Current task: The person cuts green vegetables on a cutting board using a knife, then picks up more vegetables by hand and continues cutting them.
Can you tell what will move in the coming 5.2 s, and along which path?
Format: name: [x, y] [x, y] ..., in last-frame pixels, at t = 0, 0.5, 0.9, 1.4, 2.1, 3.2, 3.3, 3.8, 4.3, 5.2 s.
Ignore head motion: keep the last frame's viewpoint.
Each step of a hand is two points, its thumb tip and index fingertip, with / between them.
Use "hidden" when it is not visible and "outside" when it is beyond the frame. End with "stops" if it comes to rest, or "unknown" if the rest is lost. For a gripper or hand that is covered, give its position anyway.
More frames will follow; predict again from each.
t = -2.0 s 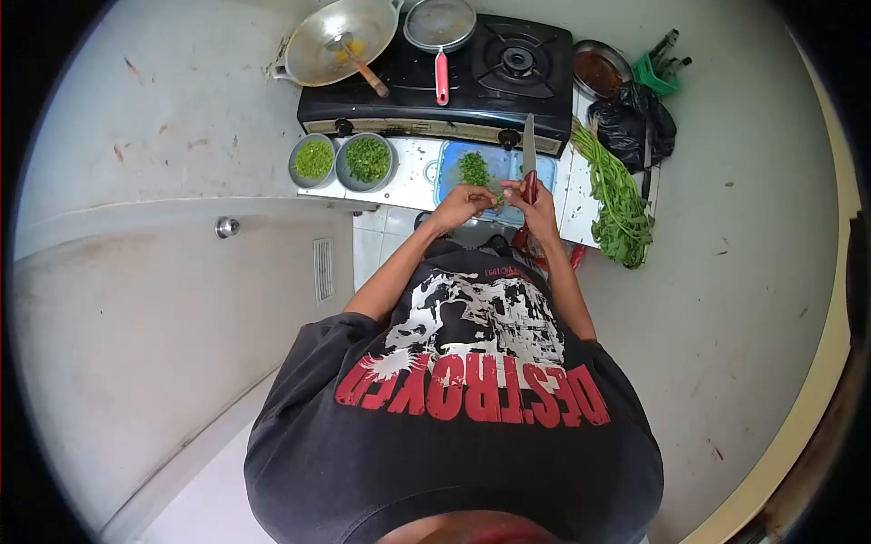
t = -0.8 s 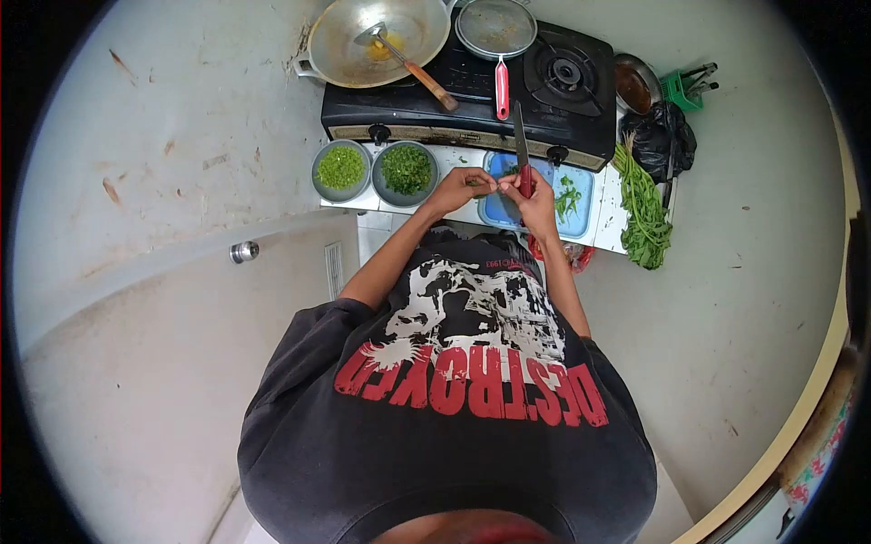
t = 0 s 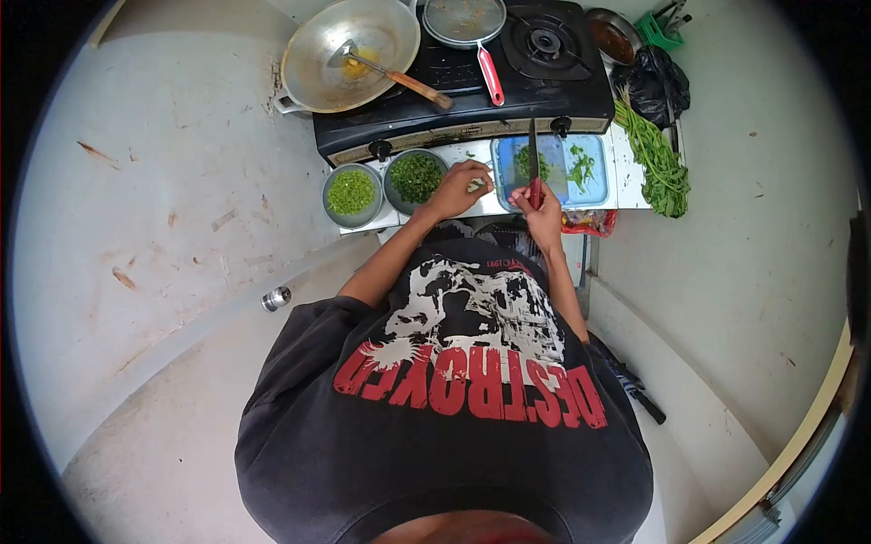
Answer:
red-handled kitchen knife: [533, 165] [543, 211] [550, 198] [554, 202] [548, 199] [541, 202] [547, 205] [534, 202] stops
small bunch of thin green stems: [478, 182] [479, 181] [504, 191] [517, 185] [517, 192] [510, 193] [509, 194] stops
left hand: [489, 189]/[488, 185] [492, 176]/[491, 175] [510, 190]/[508, 186] [519, 191]/[519, 187] [518, 191]/[518, 188] [516, 187]/[513, 186] [515, 186]/[511, 186] [519, 194]/[517, 190] [513, 192]/[515, 189] [515, 200]/[517, 192]
right hand: [515, 191]/[521, 195] [552, 223]/[556, 220] [561, 213]/[565, 213] [564, 216]/[569, 215] [558, 213]/[568, 211] [548, 214]/[559, 214] [555, 217]/[564, 217] [541, 213]/[550, 213] stops

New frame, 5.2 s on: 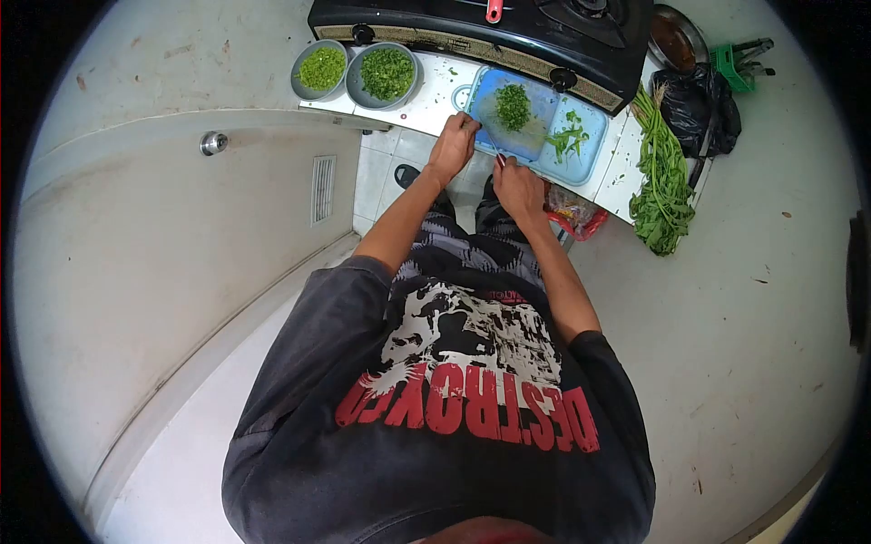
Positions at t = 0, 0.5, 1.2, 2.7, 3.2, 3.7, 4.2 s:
red-handled kitchen knife: [495, 148] [510, 158] [501, 156] [499, 159] [489, 145] [491, 150] [497, 159]
right hand: [497, 163]/[510, 171] [511, 176]/[523, 182] [506, 177]/[519, 180] [503, 180]/[517, 184] [491, 162]/[503, 167] [491, 167]/[506, 172] [501, 178]/[513, 183]

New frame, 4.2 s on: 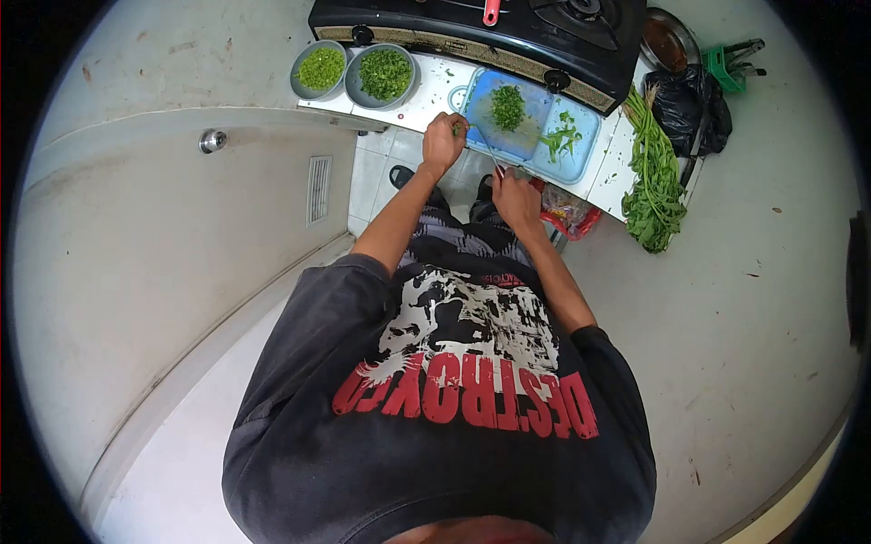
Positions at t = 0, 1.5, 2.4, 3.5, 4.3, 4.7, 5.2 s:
right hand: [496, 177]/[508, 181] [492, 172]/[504, 176] [500, 176]/[512, 181] [492, 170]/[505, 173] [499, 169]/[511, 174] [487, 156]/[498, 164] [494, 173]/[507, 175]

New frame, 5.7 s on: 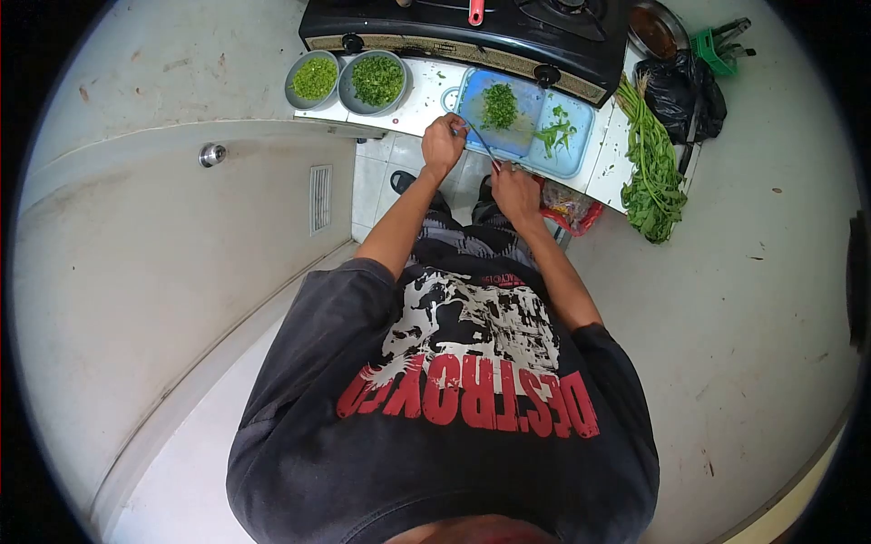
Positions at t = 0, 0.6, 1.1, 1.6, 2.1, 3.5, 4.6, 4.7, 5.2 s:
right hand: [495, 172]/[507, 173] [486, 166]/[498, 169] [488, 170]/[501, 171] [494, 173]/[507, 175] [499, 160]/[512, 165] [487, 161]/[498, 166] [485, 162]/[496, 168] [488, 167]/[501, 172] [478, 157]/[490, 163]

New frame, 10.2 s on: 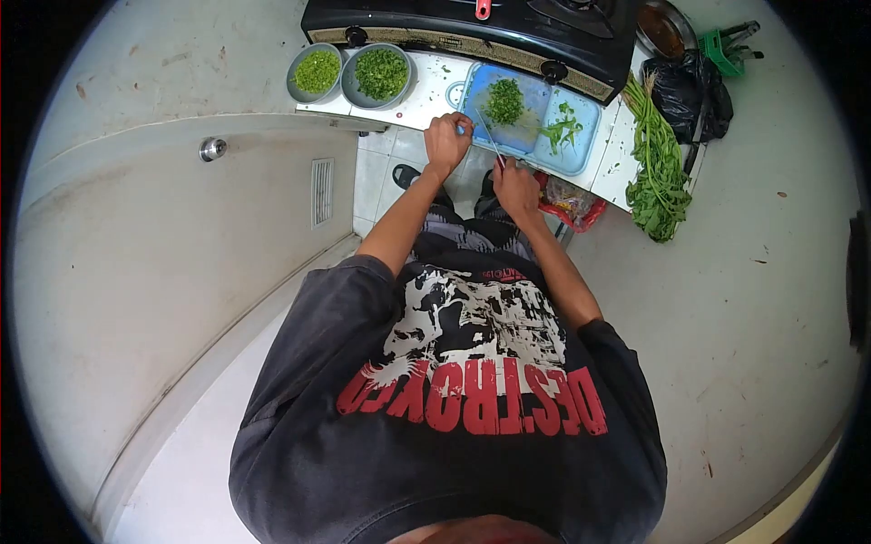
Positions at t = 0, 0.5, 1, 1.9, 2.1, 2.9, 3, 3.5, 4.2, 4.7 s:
red-handled kitchen knife: [495, 148] [484, 139] [486, 146] [483, 145] [484, 144] [497, 141] [494, 147] [488, 137] [498, 138] [495, 130]

